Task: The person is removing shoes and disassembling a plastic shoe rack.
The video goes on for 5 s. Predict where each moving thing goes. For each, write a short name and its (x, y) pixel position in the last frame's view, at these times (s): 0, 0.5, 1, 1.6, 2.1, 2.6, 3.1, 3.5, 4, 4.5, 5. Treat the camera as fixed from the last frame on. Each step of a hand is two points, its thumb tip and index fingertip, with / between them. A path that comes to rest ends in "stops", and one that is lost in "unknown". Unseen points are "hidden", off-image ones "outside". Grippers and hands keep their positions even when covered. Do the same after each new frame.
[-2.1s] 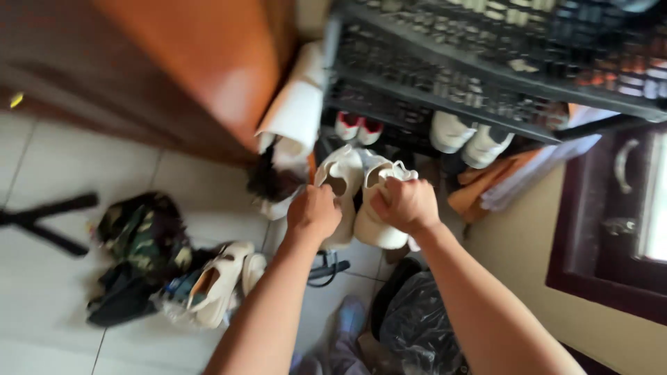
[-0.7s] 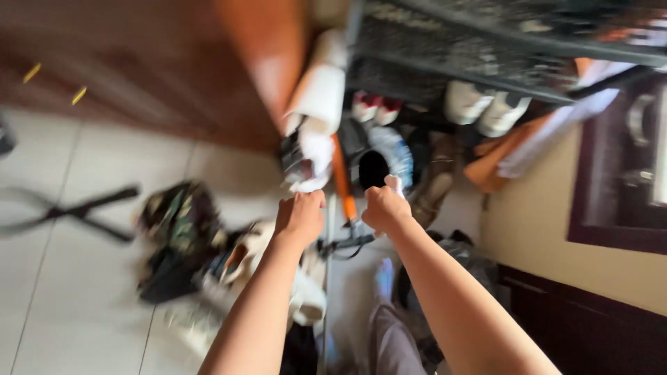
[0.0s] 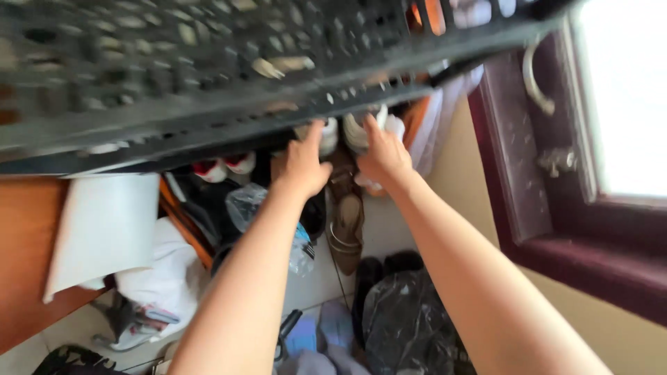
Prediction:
white lace-up sneaker: (321, 135) (318, 139) (323, 278) (300, 366) (296, 350) stops
white lace-up sneaker: (363, 127) (373, 128) (378, 279) (341, 367) (324, 350) stops
red and white sports shoe: (210, 170) (210, 170) (210, 170) (210, 170) (210, 170) (210, 170) (210, 170) (210, 170) (210, 170) (232, 164) (318, 270)
red and white sports shoe: (240, 164) (240, 164) (240, 164) (240, 164) (240, 164) (240, 164) (240, 164) (240, 164) (240, 164) (270, 157) (360, 274)
pale pink cloth: (388, 141) (412, 136) (415, 334) outside (358, 361) (177, 329) (212, 268) (280, 232) (293, 207) (319, 214) (345, 221)
left hand: (329, 168)/(319, 119) (349, 172)/(333, 164) (349, 366)/(337, 357) outside outside outside/(185, 351) (213, 271)/(190, 256) (255, 261)/(244, 245) (215, 198)/(198, 165) (238, 196)/(230, 181) (319, 357)/(323, 341)
right hand: (367, 155)/(365, 119) (363, 156)/(379, 157) (363, 352)/(378, 363) outside outside (185, 332)/(168, 304) (278, 261)/(284, 257) (303, 238)/(307, 219) (257, 186)/(254, 160) (262, 187)/(261, 174) (342, 357)/(347, 351)

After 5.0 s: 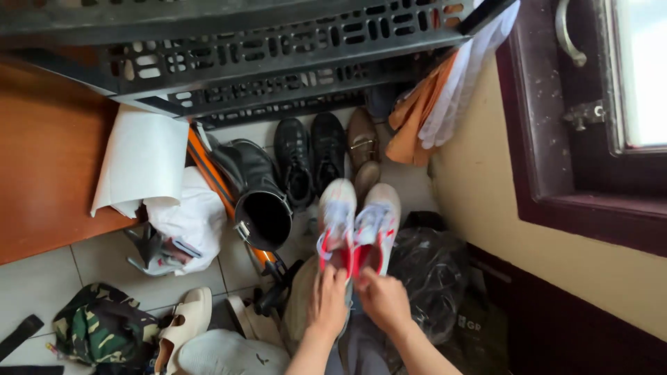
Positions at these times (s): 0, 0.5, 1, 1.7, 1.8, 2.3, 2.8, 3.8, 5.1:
red and white sports shoe: (336, 229) (337, 252) (337, 252) (337, 252) (337, 252) hidden hidden hidden hidden
red and white sports shoe: (375, 231) (372, 218) stops
pale pink cloth: (364, 173) (389, 180) (393, 113) (355, 180) (357, 216) (365, 330) (333, 188) outside outside
black and tan shoe brush: hidden hidden hidden (331, 134) (332, 154) (322, 231) (300, 186) stops
red and blue insoles: (380, 99) (380, 99) (390, 73) (357, 123) (356, 156) (350, 245) (336, 183) stops
left hand: (339, 288)/(343, 273) (363, 171)/(360, 156) (347, 102)/(351, 68) (340, 169)/(326, 153) (335, 194)/(325, 182) (338, 285)/(304, 263) (313, 173)/(323, 177) outside outside
right hand: (360, 286)/(364, 282) (381, 161)/(381, 142) (375, 84)/(402, 70) (350, 158)/(373, 128) (355, 192)/(365, 169) (347, 300)/(354, 296) (354, 201)/(332, 163) outside outside

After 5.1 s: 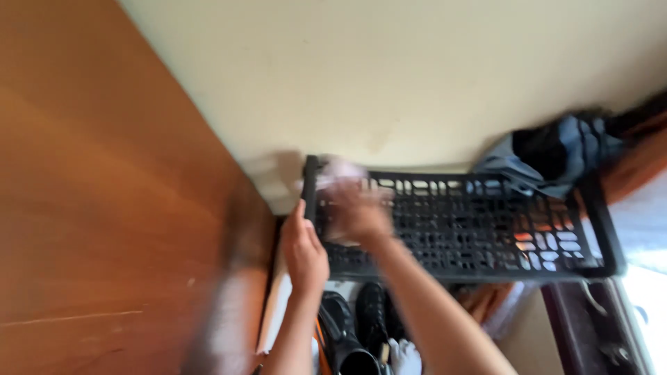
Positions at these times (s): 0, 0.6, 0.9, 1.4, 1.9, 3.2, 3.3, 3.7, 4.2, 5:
pale pink cloth: (340, 185) (302, 215) (298, 161) (387, 153) (505, 195) (527, 229) (493, 226) (426, 220) (559, 190) (618, 247)
left hand: (306, 220)/(299, 200) (262, 228)/(285, 211) (268, 225)/(286, 211) (306, 208)/(288, 189) (313, 203)/(301, 183) (311, 193)/(305, 179) (310, 192)/(306, 174) (306, 191)/(301, 174) (308, 190)/(302, 177) (309, 197)/(298, 182)
right hand: (338, 223)/(333, 184) (321, 250)/(315, 266) (302, 167)/(302, 155) (382, 177)/(393, 151) (507, 227)/(523, 197) (533, 263)/(537, 241) (484, 255)/(498, 236) (442, 261)/(434, 234) (533, 215)/(557, 191) (582, 277)/(591, 231)

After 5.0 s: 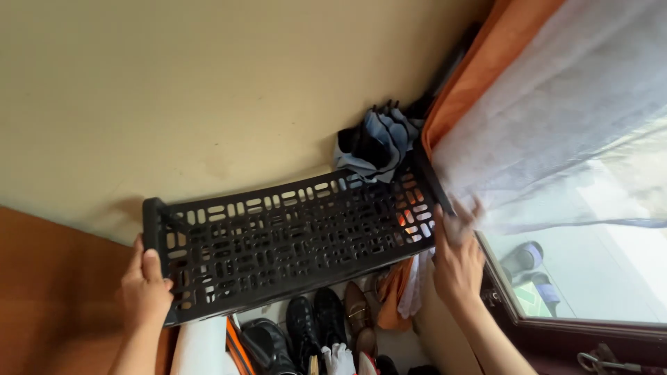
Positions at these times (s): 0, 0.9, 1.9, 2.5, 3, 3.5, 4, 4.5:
pale pink cloth: (461, 217) (256, 248) (336, 350) (182, 339) (184, 319) (192, 284) (214, 301) outside
black plastic rack handle: (152, 234) (152, 234) (152, 234) (156, 254) (171, 251) (186, 244) (208, 257) (268, 344)
left hand: (150, 254)/(140, 239) (147, 260)/(143, 238) (144, 333)/(151, 323) (195, 322)/(173, 304) (198, 320)/(159, 300) (199, 314)/(166, 298) (198, 323)/(158, 303) (208, 358)/(183, 360)
right hand: (441, 252)/(438, 208) (268, 288)/(268, 260) (337, 340)/(332, 339) (136, 313)/(150, 310) (151, 295)/(159, 294) (158, 261)/(174, 257) (176, 275)/(183, 275) (272, 371)/(261, 354)

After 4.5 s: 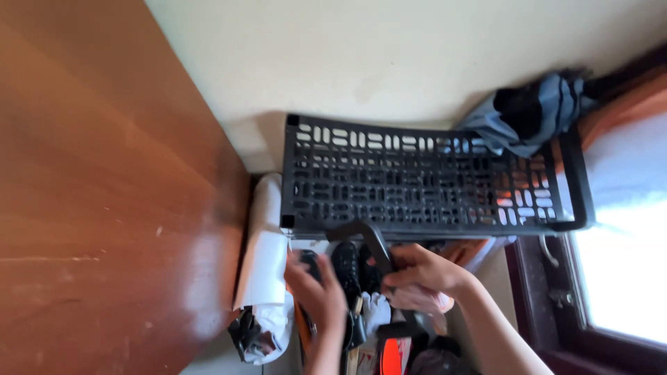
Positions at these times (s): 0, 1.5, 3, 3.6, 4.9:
pale pink cloth: (429, 302) (585, 184) (537, 240) (542, 260) (448, 321)
black plastic rack handle: (380, 260) (460, 214) (350, 222) (340, 241) (233, 353)
black plastic rack handle: (576, 182) (567, 156) (552, 205) (555, 228) (431, 271)
black perforated rack shelf: (427, 179) (427, 179) (439, 158) (437, 167) (348, 269)
left hand: (323, 255)/(297, 250) (537, 201)/(535, 171) (389, 205)/(378, 205) (383, 218)/(367, 231) (327, 324)/(326, 356)
right hand: (388, 284)/(373, 267) (568, 151)/(573, 151) (548, 224)/(534, 214) (553, 233)/(556, 203) (428, 303)/(422, 292)

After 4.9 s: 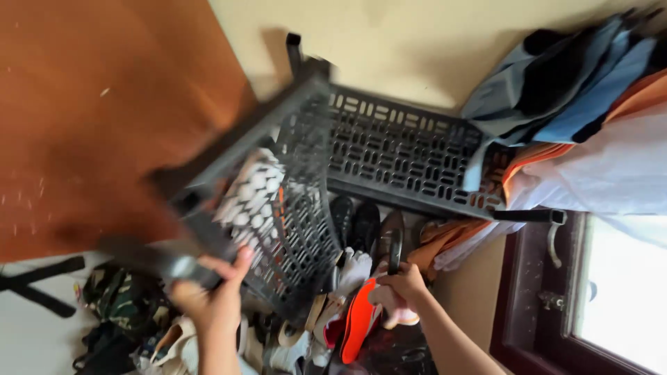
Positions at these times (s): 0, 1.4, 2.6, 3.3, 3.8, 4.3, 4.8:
pale pink cloth: (394, 306) (340, 341) (344, 295) stops
black plastic rack handle: (156, 260) (327, 280) hidden hidden hidden hidden hidden
black plastic rack handle: (395, 255) (355, 277) (390, 270) stops
black perforated rack shelf: (273, 203) (307, 270) stops
black plastic rack post: hidden (256, 153) (256, 153) (258, 133) (291, 37) (371, 129) (441, 211)
black plastic rack post: (295, 54) (295, 54) (295, 54) (295, 54) (295, 54) (375, 135) (452, 213)
left hand: (242, 253)/(229, 282) (326, 313)/(312, 285) (303, 258)/(301, 250) (281, 155)/(269, 154) (285, 135)/(276, 94) (296, 132)/(291, 104) (328, 159)/(338, 118)
right hand: (380, 283)/(378, 272) (338, 306)/(355, 288) (350, 264)/(352, 258) (249, 141)/(254, 136) (282, 61)/(284, 34) unknown

